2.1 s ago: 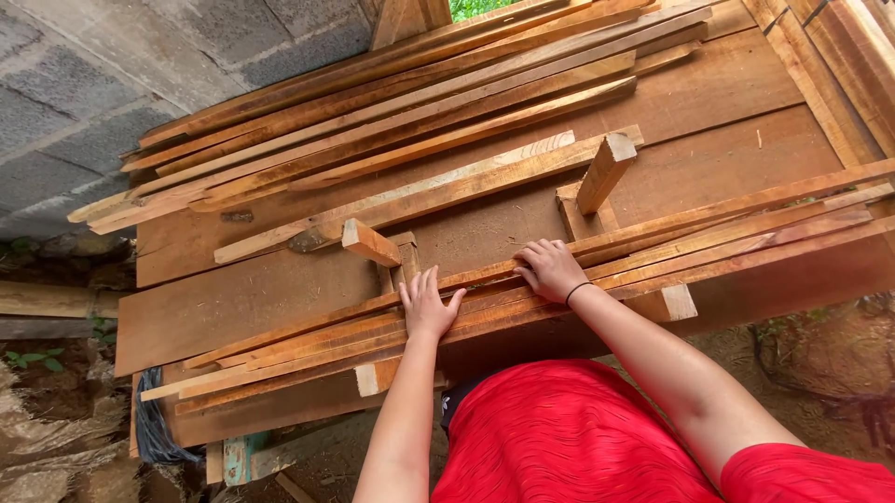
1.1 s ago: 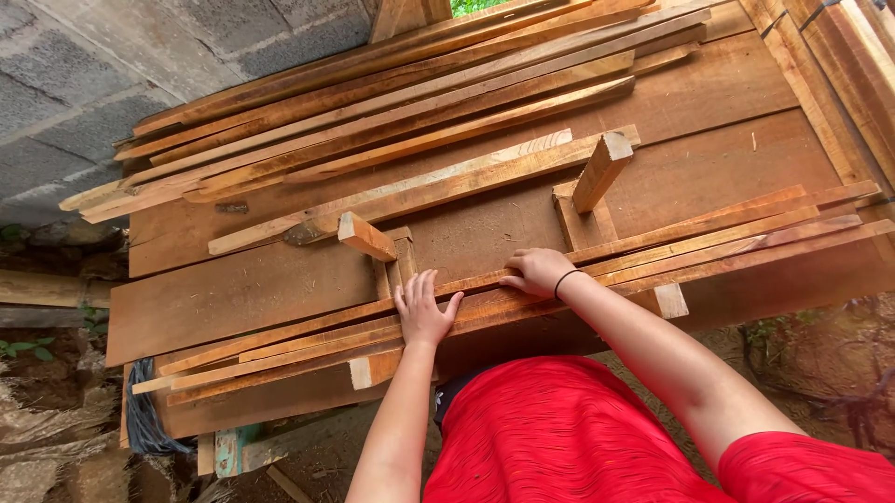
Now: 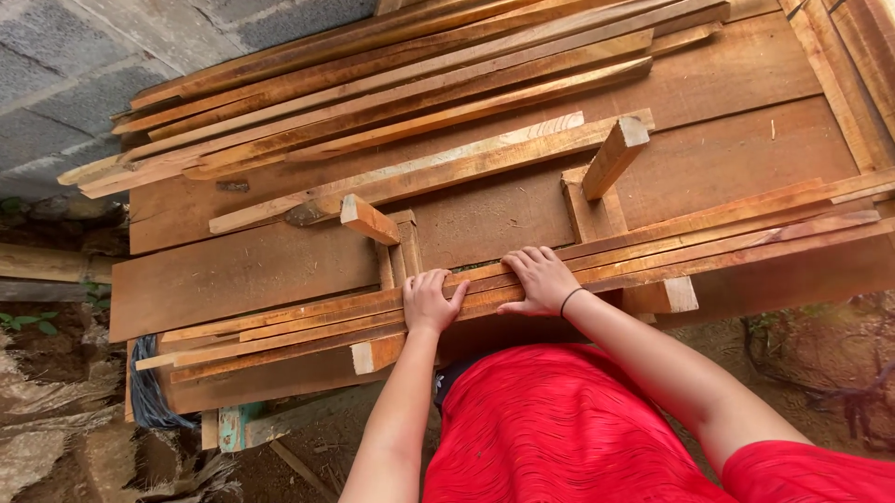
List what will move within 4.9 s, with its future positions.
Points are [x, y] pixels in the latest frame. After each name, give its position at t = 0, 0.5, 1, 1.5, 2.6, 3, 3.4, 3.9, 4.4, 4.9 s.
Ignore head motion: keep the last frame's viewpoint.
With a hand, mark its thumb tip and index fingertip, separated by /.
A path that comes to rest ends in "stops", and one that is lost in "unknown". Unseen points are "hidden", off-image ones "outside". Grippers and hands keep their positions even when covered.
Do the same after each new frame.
bundle of long wooden slats: [501, 285] [498, 289] [498, 286] [490, 291] [490, 271] [486, 250] [488, 235] [492, 241] stops
left hand: [466, 285]/[449, 275] [460, 278]/[448, 278] [457, 275]/[445, 277] [412, 340]/[435, 335] [424, 308]/[449, 295] [438, 290]/[465, 279] [439, 286]/[464, 278] [464, 233]/[449, 223] stops
right hand: [501, 311]/[505, 259] [523, 316]/[504, 259] [522, 315]/[503, 258] [515, 318]/[497, 262] [524, 291]/[499, 239] [517, 268]/[493, 214] [514, 260]/[489, 205] [508, 268]/[500, 206] stops

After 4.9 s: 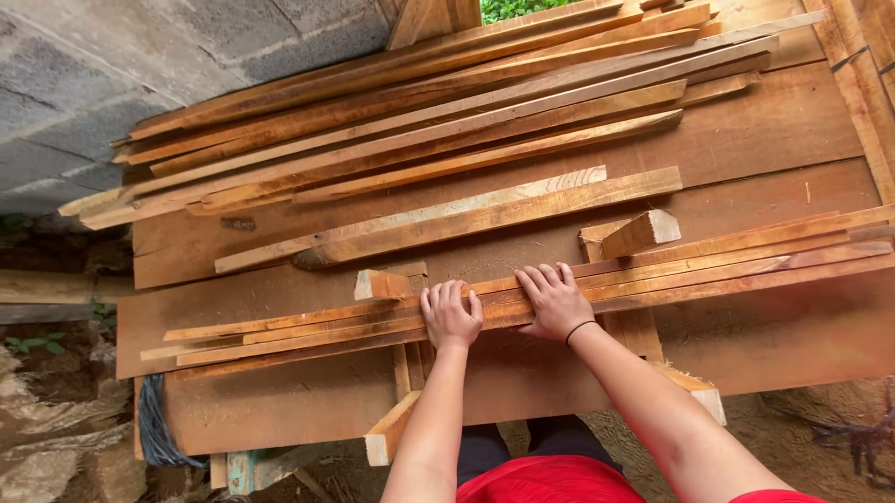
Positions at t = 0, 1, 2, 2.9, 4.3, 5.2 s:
bundle of long wooden slats: [510, 302] [490, 291] stops
black plastic tie strip: hidden hidden hidden [137, 404] [252, 327] [350, 328]
left hand: [472, 295]/[464, 285] [356, 357]/[355, 345] [146, 442]/[139, 439] [170, 420]/[172, 419] [278, 370]/[293, 362] [297, 340]/[321, 321]
right hand: [521, 331]/[519, 271] [350, 374]/[344, 362] [125, 462]/[120, 448] [154, 411]/[170, 395] [276, 332]/[274, 323] [269, 286]/[322, 293]

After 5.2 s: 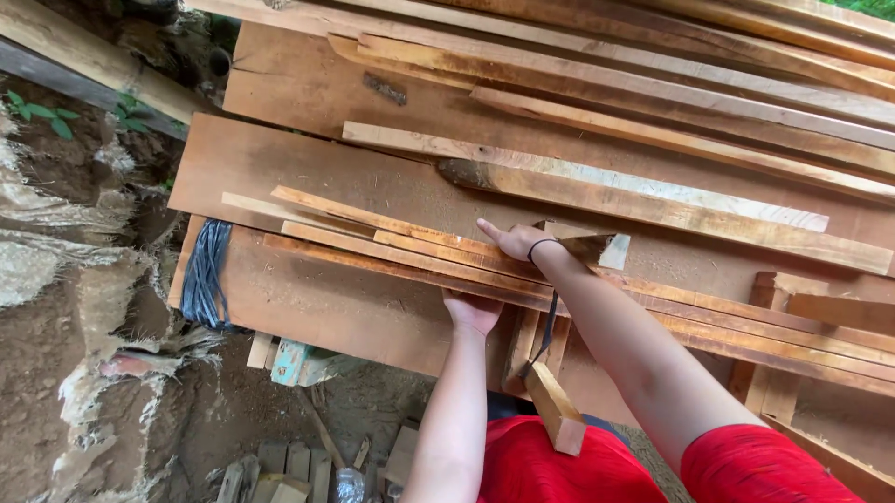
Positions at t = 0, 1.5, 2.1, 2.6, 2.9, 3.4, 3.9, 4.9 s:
black plastic tie strip: [552, 307] [455, 296] [489, 302] [496, 266] [492, 282] [498, 258] [475, 261] [497, 263]
left hand: [446, 279]/[470, 266] [449, 340]/[467, 334] [476, 285]/[493, 308] [503, 195]/[513, 210] [496, 252]/[508, 254] [504, 264]/[507, 274] [494, 263]/[484, 277] [493, 264]/[493, 268]
right hand: [479, 220]/[509, 245] [505, 267]/[507, 261] [509, 247]/[508, 259] [503, 262]/[502, 267] [523, 221]/[514, 225] [499, 225]/[486, 245] [498, 259]/[497, 255] [500, 253]/[495, 259]

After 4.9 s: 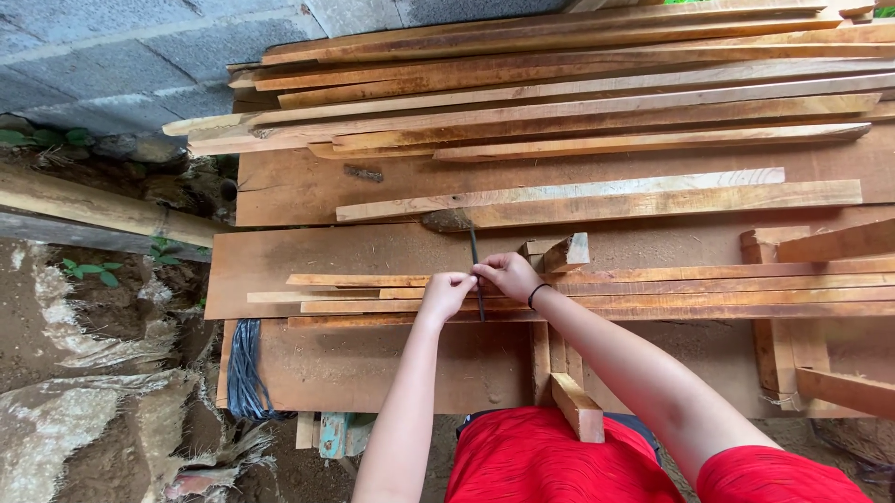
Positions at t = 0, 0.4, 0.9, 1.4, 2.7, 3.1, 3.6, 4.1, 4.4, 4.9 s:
black plastic tie strip: [478, 279] [476, 280] [479, 284] [478, 285] [481, 292] [484, 284] [485, 285] [482, 292] stops
left hand: [475, 281]/[477, 286] [476, 276]/[475, 277] [476, 277]/[475, 278] [475, 274]/[475, 275] [458, 294]/[468, 312] [484, 295]/[483, 309] [483, 298]/[486, 312] [479, 309]/[484, 313] [469, 356]/[482, 362] [442, 366]/[454, 369]
right hand: [478, 270]/[476, 277] [484, 282]/[471, 259] [487, 281]/[485, 278] [484, 283]/[482, 281] [479, 257]/[482, 264] [482, 253]/[481, 269] [484, 249]/[483, 261] [481, 273]/[484, 274] [477, 260]/[480, 272] [479, 265]/[488, 265]

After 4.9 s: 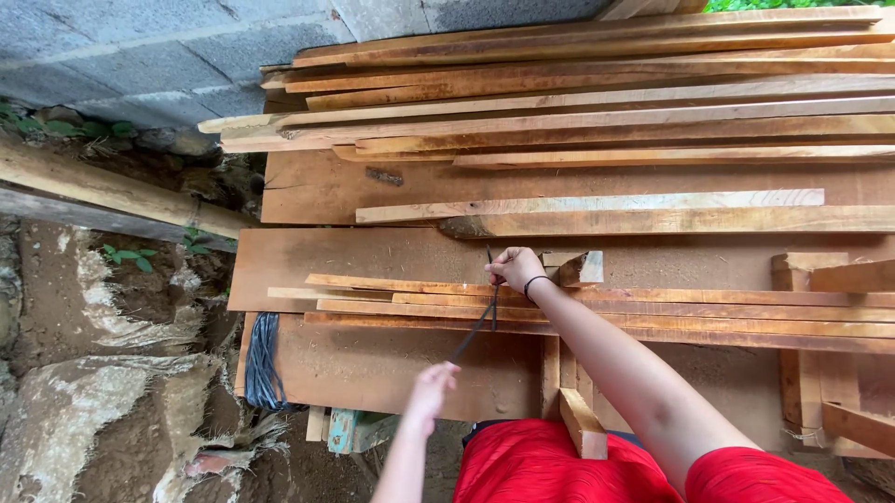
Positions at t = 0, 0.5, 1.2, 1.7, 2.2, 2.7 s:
black plastic tie strip: [492, 300] [483, 265] [488, 270] [488, 273] [489, 276] [489, 283]
left hand: [447, 366]/[458, 370] [466, 203]/[464, 203] [476, 280]/[478, 279] [485, 273]/[485, 272] [483, 276]/[483, 273] [487, 278]/[487, 280]
right hand: [489, 268]/[498, 269] [483, 275]/[486, 278] [486, 267]/[486, 277] [493, 277]/[488, 267] [492, 279]/[498, 283] [494, 289]/[498, 285]

